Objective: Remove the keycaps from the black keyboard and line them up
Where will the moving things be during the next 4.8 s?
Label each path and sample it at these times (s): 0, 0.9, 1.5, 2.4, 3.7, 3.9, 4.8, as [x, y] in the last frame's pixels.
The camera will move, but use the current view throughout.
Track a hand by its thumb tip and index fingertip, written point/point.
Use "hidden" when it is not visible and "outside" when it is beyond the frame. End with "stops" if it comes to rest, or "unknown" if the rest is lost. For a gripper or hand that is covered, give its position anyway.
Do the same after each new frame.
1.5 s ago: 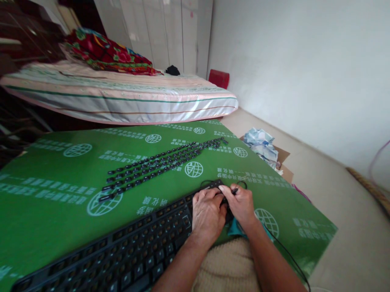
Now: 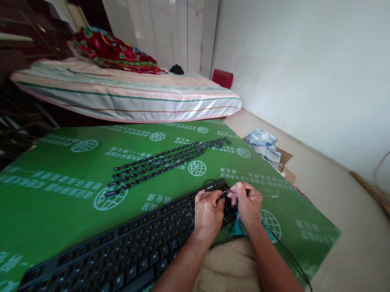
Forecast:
wire keycap puller with black handle: [245, 192] [230, 199] [230, 196] [228, 191] [232, 154] [231, 153] [228, 145]
small square black keycap: [224, 195] [218, 192] [218, 191] [216, 190] [227, 159] [226, 158] [223, 150]
left hand: [221, 199]/[226, 196] [215, 196]/[217, 190] stops
right hand: [238, 184]/[231, 194] [226, 197]/[218, 189] [221, 195]/[216, 190] [219, 193]/[216, 193] [227, 159]/[229, 160] [226, 158]/[228, 158] [223, 150]/[225, 150]

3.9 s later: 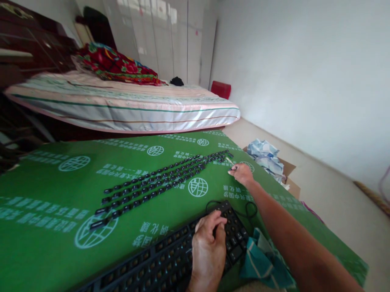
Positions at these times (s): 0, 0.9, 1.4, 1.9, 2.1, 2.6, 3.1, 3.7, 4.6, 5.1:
wire keycap puller with black handle: [235, 167] [231, 157] [231, 158] [231, 157] [231, 158] [231, 157] [232, 157] [237, 157] [299, 265] outside
small square black keycap: [230, 173] [226, 163] [227, 163] [227, 164] [227, 164] [227, 163] [228, 163] [229, 161] hidden hidden
left hand: [218, 224]/[221, 213] [220, 225]/[221, 216] [220, 226]/[222, 217] [219, 227]/[224, 219] [220, 228]/[224, 218] [221, 226]/[225, 220] [221, 226]/[226, 222] [221, 225]/[225, 220] [220, 230]/[222, 223] unknown
right hand: [230, 172]/[232, 173] [226, 164]/[228, 163] [226, 164]/[228, 163] [226, 162]/[229, 163] [227, 162]/[228, 162] [226, 161]/[228, 161] [227, 161]/[228, 161] [231, 157]/[232, 162] [306, 245]/[277, 251] outside

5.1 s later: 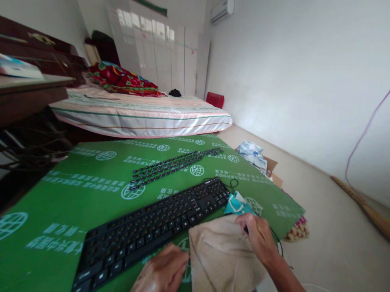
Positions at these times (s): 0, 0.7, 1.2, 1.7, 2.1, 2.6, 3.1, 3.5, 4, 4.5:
wire keycap puller with black handle: [246, 230] [244, 232] [213, 250] [163, 270] [116, 276] [105, 275] [97, 282] [94, 278] [90, 280] [86, 277]
left hand: [191, 264]/[191, 280] [180, 274]/[191, 278] outside outside/[81, 280] outside/[81, 290] outside/[86, 289] outside/[90, 286] outside/[95, 284] outside/[97, 285] outside/[99, 276]
right hand: [248, 215]/[236, 228] [230, 231]/[231, 238] [198, 259]/[202, 259] [142, 279]/[150, 277] outside/[107, 280] outside/[95, 284] outside outside outside outside

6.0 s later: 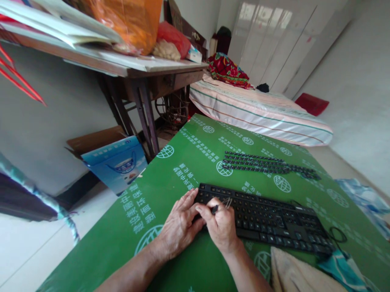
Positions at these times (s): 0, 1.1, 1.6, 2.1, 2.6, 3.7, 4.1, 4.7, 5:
wire keycap puller with black handle: [215, 209] [221, 205] [229, 201] [239, 200] [221, 208] [220, 217] [220, 217] [231, 208] [240, 207]
wide black Shift keycap: hidden [191, 212] [192, 203] [188, 199] [190, 198] [188, 201] [188, 200] [188, 200] [191, 200]
left hand: [203, 218]/[206, 206] [199, 218]/[205, 211] [196, 208]/[198, 203] [192, 203]/[194, 197] [192, 203]/[194, 197] [193, 204]/[195, 199] [193, 205]/[196, 199] [193, 206]/[195, 197] [193, 207]/[192, 198]
right hand: [200, 205]/[203, 214] [208, 203]/[208, 213] [220, 195]/[216, 210] [233, 192]/[223, 205] [209, 206]/[211, 221] [209, 221]/[208, 218] [210, 215]/[209, 217] [220, 203]/[219, 204] [225, 200]/[224, 199]

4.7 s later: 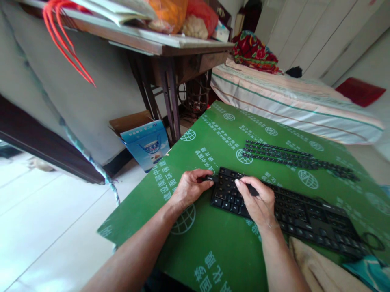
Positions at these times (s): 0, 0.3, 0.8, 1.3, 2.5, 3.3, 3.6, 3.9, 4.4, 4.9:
wire keycap puller with black handle: [251, 190] [261, 190] [293, 193] [307, 199] hidden [299, 197] [299, 197] [301, 195] stops
wide black Shift keycap: [208, 178] [212, 179] [211, 177] [213, 164] [204, 160] [204, 160] [206, 159] [207, 158] [221, 160] [245, 159]
left hand: [213, 184]/[214, 177] [213, 184]/[212, 177] [214, 181]/[211, 176] [214, 167]/[210, 163] [206, 163]/[202, 158] [207, 163]/[201, 158] [208, 163]/[202, 157] [209, 162]/[203, 156] [221, 163]/[218, 160] [243, 160]/[243, 159]
right hand: [240, 184]/[239, 185] [246, 181]/[245, 181] [274, 185]/[272, 182] [291, 189]/[289, 188] unknown

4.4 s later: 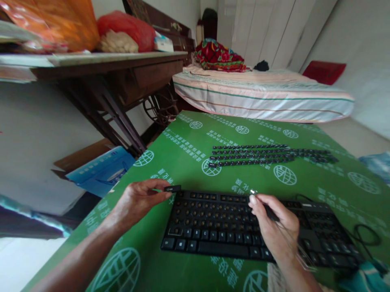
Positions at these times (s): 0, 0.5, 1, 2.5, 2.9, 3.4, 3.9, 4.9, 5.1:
wire keycap puller with black handle: [270, 213] [267, 212] [266, 211] [265, 212] [266, 212] [268, 212] [269, 216] [204, 241] [205, 239]
wide black Shift keycap: [173, 189] [208, 176] [212, 173] [212, 173] [212, 172] [212, 173] [212, 175] [200, 182] [200, 182]
left hand: [171, 194]/[170, 190] [205, 179]/[206, 176] [208, 175]/[211, 173] [207, 176]/[210, 174] [207, 176]/[210, 174] [206, 176]/[209, 175] [206, 178]/[209, 174] [181, 240]/[191, 222] [181, 241]/[190, 225]
right hand: [254, 203]/[253, 200] [252, 202]/[250, 202] [251, 203]/[249, 203] [250, 203]/[248, 203] [250, 202]/[249, 202] [251, 203]/[250, 202] [251, 207]/[251, 203] [190, 245]/[194, 249] [191, 245]/[194, 249]

